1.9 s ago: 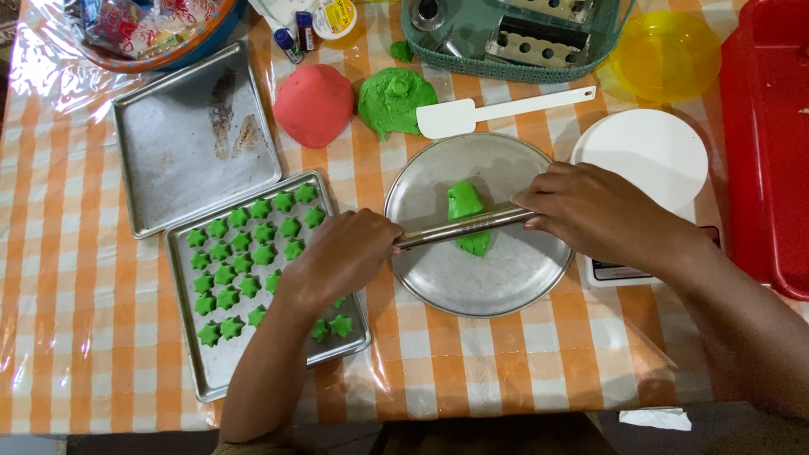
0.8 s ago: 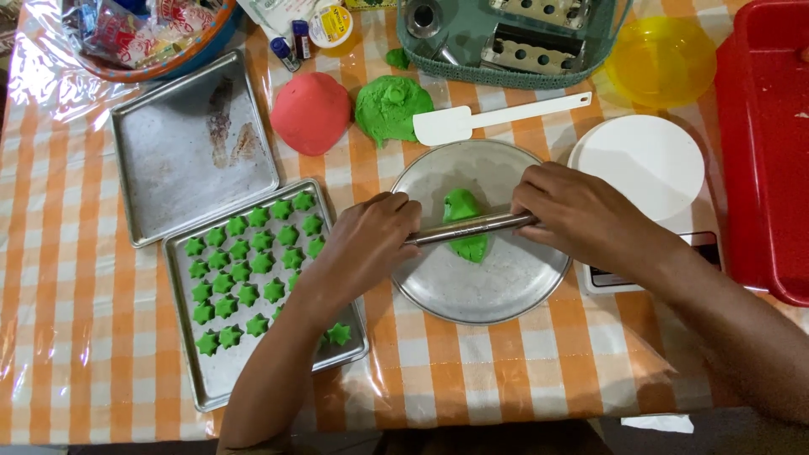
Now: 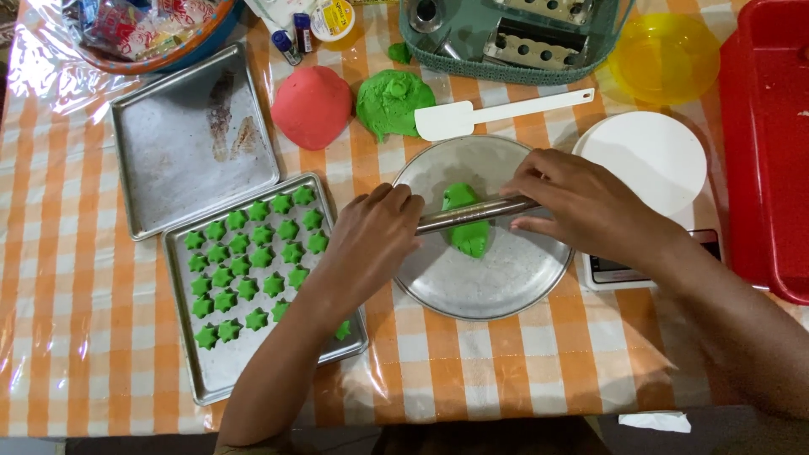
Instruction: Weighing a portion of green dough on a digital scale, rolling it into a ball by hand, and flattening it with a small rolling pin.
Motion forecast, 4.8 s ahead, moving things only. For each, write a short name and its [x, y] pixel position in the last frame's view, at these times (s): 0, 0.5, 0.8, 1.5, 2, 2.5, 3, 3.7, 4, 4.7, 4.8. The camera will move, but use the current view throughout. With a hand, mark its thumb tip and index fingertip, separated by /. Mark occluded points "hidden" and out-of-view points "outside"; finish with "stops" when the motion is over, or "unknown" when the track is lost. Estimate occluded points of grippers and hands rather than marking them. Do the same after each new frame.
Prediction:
steel rolling pin: [470, 214] [462, 203] [464, 203] [463, 192] [456, 179] [460, 186] [466, 204] [468, 218] [472, 225] [471, 235] [466, 222]
left hand: [409, 237]/[415, 213] [396, 230]/[411, 215] [413, 230]/[418, 208] [410, 215]/[414, 198] [407, 202]/[413, 189] [427, 229]/[413, 172] [442, 276]/[421, 208] [470, 297]/[431, 210] [473, 318]/[437, 228] [409, 261]/[420, 246] [408, 244]/[415, 233]
right hand: [516, 226]/[513, 197] [504, 201]/[504, 189] [513, 208]/[513, 191] [508, 193]/[511, 175] [499, 177]/[494, 160] [492, 206]/[499, 156] [508, 246]/[512, 191] [485, 267]/[499, 177] [491, 280]/[504, 192] [525, 238]/[502, 218] [518, 225]/[501, 207]

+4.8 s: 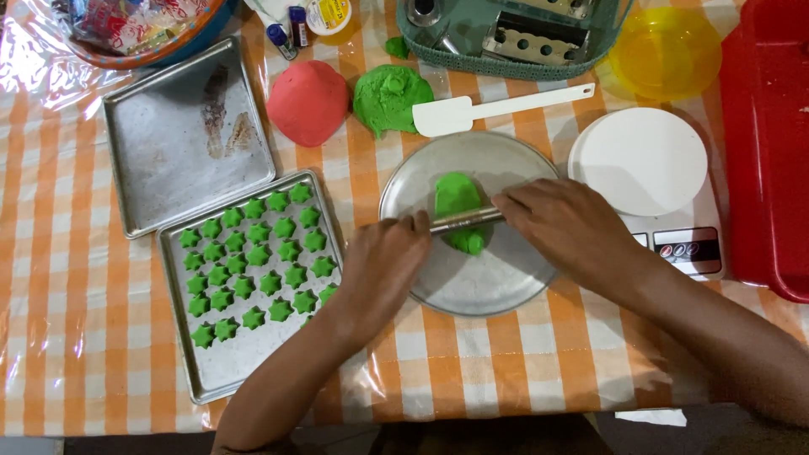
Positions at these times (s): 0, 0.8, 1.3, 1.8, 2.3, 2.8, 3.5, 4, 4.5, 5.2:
steel rolling pin: [465, 219] [464, 216] [467, 228] [468, 228] [474, 245] [471, 237] [465, 222] [466, 217] [464, 212] [457, 200]
left hand: [407, 241]/[414, 230] [400, 239]/[412, 223] [425, 245]/[427, 225] [420, 263]/[423, 243] [430, 272]/[435, 239] [420, 263]/[427, 237] [424, 255]/[421, 229] [434, 247]/[419, 223] [488, 286]/[438, 212] [473, 229]/[418, 167]
right hand: [517, 222]/[500, 204] [508, 217]/[501, 201] [513, 235]/[508, 214] [510, 229]/[499, 213] [520, 255]/[510, 236] [513, 241]/[506, 226] [506, 224]/[504, 210] [505, 220]/[507, 200] [480, 274]/[491, 208] [460, 223]/[472, 149]

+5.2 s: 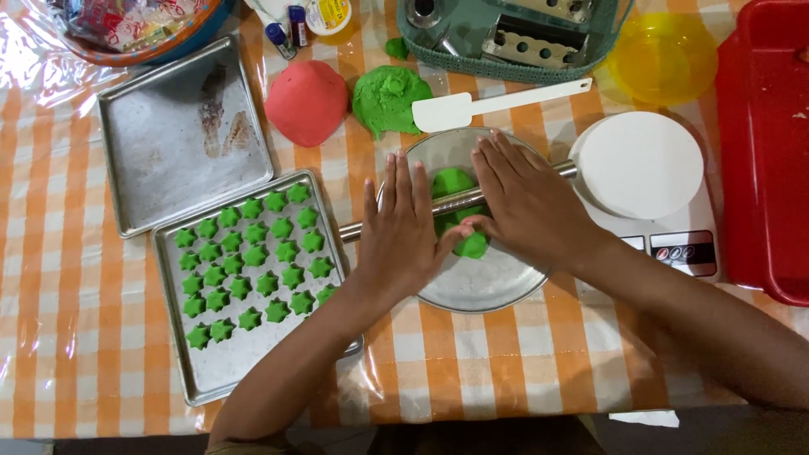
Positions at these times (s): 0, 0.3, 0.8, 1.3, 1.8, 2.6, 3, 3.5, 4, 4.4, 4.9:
steel rolling pin: [458, 201] [455, 188] [451, 171] [455, 184] [460, 205] [474, 242] [469, 229] [460, 202] [450, 178] [449, 166] [454, 180]
left hand: [473, 230]/[419, 167] [462, 199]/[411, 141] [441, 148]/[389, 92] [462, 197]/[410, 133] [478, 257]/[428, 180] [487, 352]/[447, 257] [479, 311]/[434, 223] [461, 230]/[413, 165] [440, 164]/[382, 103] [432, 137]/[375, 77] [448, 185]/[400, 123]
right hand: [460, 224]/[473, 150] [453, 199]/[464, 128] [440, 153]/[455, 83] [453, 195]/[466, 123] [470, 247]/[479, 168] [498, 314]/[506, 234] [488, 291]/[495, 209] [470, 227]/[476, 149] [451, 170]/[458, 94] [443, 135]/[452, 68] [453, 187]/[460, 110]

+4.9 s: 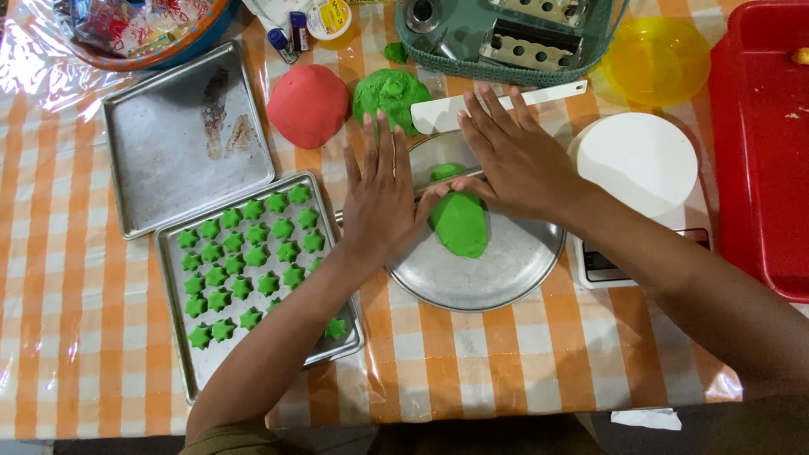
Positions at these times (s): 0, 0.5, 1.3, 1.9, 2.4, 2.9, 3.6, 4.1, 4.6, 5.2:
steel rolling pin: [453, 182] [457, 206] [471, 245] [466, 235] [456, 205] [448, 178] [447, 167] [455, 197] [463, 225] [468, 240]
left hand: [446, 187]/[399, 126] [466, 251]/[417, 180] [483, 353]/[442, 263] [477, 321]/[430, 236] [450, 229]/[404, 170] [427, 161]/[370, 105] [421, 142]/[371, 89] [453, 228]/[410, 160] [472, 298]/[428, 218] [471, 305]/[426, 225]
right hand: [452, 189]/[458, 114] [468, 241]/[477, 164] [500, 322]/[508, 238] [486, 299]/[498, 214] [468, 227]/[472, 147] [445, 157]/[450, 83] [444, 130]/[448, 73] [467, 218]/[471, 136] [496, 281]/[500, 195] [491, 272]/[499, 184]

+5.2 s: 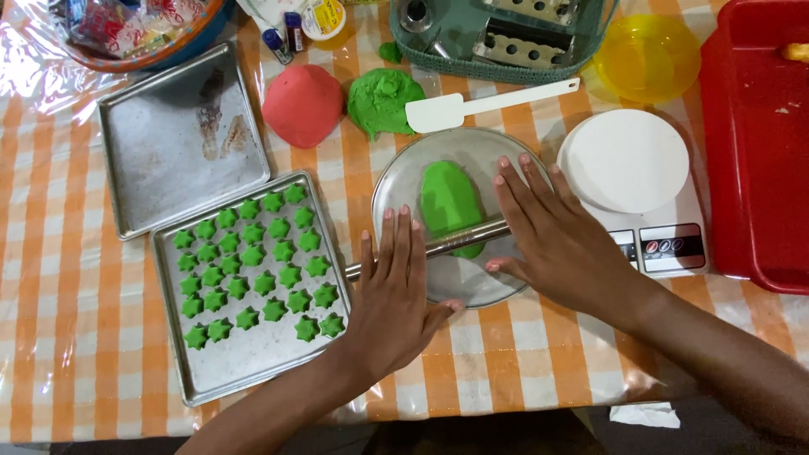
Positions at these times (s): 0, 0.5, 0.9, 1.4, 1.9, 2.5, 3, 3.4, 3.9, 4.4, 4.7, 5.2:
steel rolling pin: [463, 238] [465, 245] [453, 216] [452, 211] [446, 184] [445, 178] [450, 208] [458, 230] [462, 240] [450, 211] [445, 191] [439, 168]
left hand: [467, 303]/[421, 223] [473, 326]/[430, 241] [449, 243]/[406, 179] [457, 264]/[405, 192] [431, 191]/[386, 137] [427, 181]/[383, 121] [449, 262]/[411, 191] [461, 324]/[427, 236] [473, 354]/[434, 262] [450, 262]/[411, 191] [436, 213]/[396, 153] [411, 154]/[368, 94]
right hand: [486, 269]/[493, 181] [494, 298]/[499, 204] [461, 220]/[467, 142] [473, 240]/[485, 164] [450, 174]/[459, 100] [445, 173]/[448, 102] [472, 244]/[475, 161] [495, 298]/[495, 207] [500, 317]/[503, 231] [465, 237]/[474, 161] [450, 200]/[460, 130] [432, 139]/[443, 73]

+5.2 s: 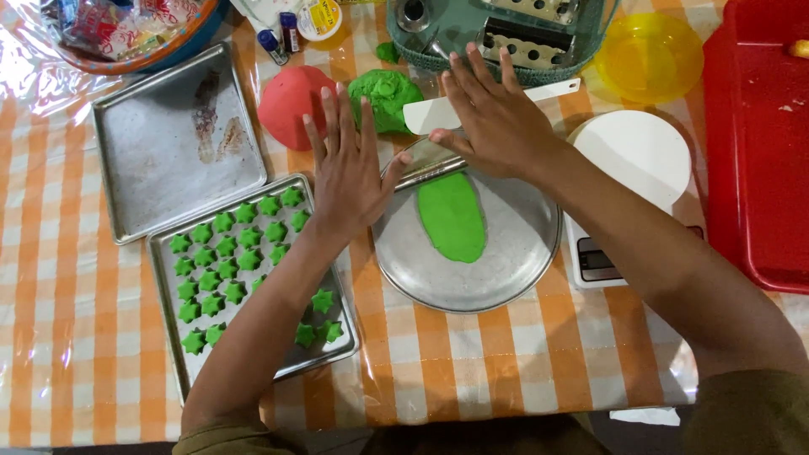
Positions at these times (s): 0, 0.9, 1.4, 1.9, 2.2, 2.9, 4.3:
steel rolling pin: [437, 169] [450, 214] [456, 232] [458, 236] [463, 248] [458, 236] [441, 182]
left hand: [409, 155]/[365, 95] [446, 276]/[405, 198] [459, 332]/[419, 241] [457, 296]/[414, 212] [465, 324]/[423, 237] [457, 284]/[415, 204] [422, 177]/[377, 117]
right hand: [430, 140]/[441, 73] [471, 264]/[471, 173] [496, 302]/[495, 214] [478, 266]/[484, 179] [490, 301]/[496, 206] [472, 261]/[484, 174] [439, 172]/[450, 98]

